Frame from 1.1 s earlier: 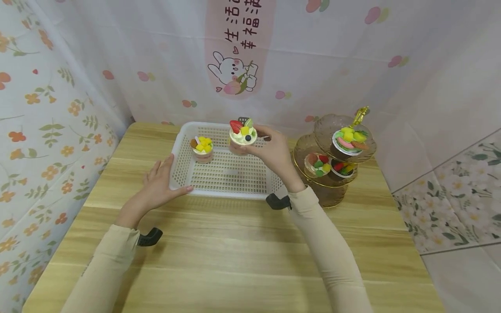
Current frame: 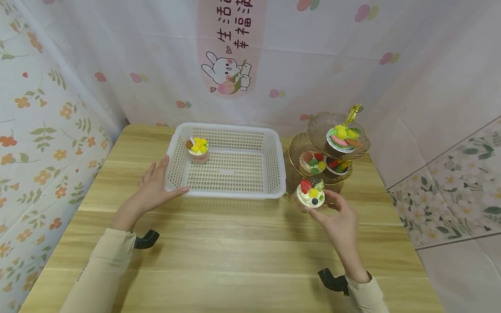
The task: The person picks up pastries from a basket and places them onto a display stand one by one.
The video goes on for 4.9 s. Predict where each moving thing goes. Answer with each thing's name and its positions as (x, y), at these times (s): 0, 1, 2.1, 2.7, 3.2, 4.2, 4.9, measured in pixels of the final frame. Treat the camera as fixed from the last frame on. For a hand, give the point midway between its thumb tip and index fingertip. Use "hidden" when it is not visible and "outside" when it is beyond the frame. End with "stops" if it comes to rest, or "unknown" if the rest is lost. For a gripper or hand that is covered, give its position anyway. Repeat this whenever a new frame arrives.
cream cupcake with strawberry and blueberry: (310, 196) (303, 198) (304, 192) (306, 189) stops
right hand: (318, 201) (312, 200) (311, 194) (312, 191) (311, 189) (312, 189) (316, 192)

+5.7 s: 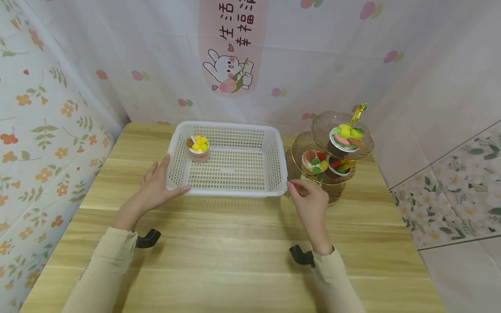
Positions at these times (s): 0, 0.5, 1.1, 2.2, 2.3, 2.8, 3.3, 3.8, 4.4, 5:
cream cupcake with yellow mango cubes: (199, 148) (199, 148) (198, 147) (200, 140) (202, 137) (247, 153) (309, 192) (340, 201) (340, 200) (334, 193)
right hand: (291, 181) (209, 126) (203, 144) (206, 140) (208, 137) (256, 155) (318, 197) (350, 206) (350, 204) (343, 195)

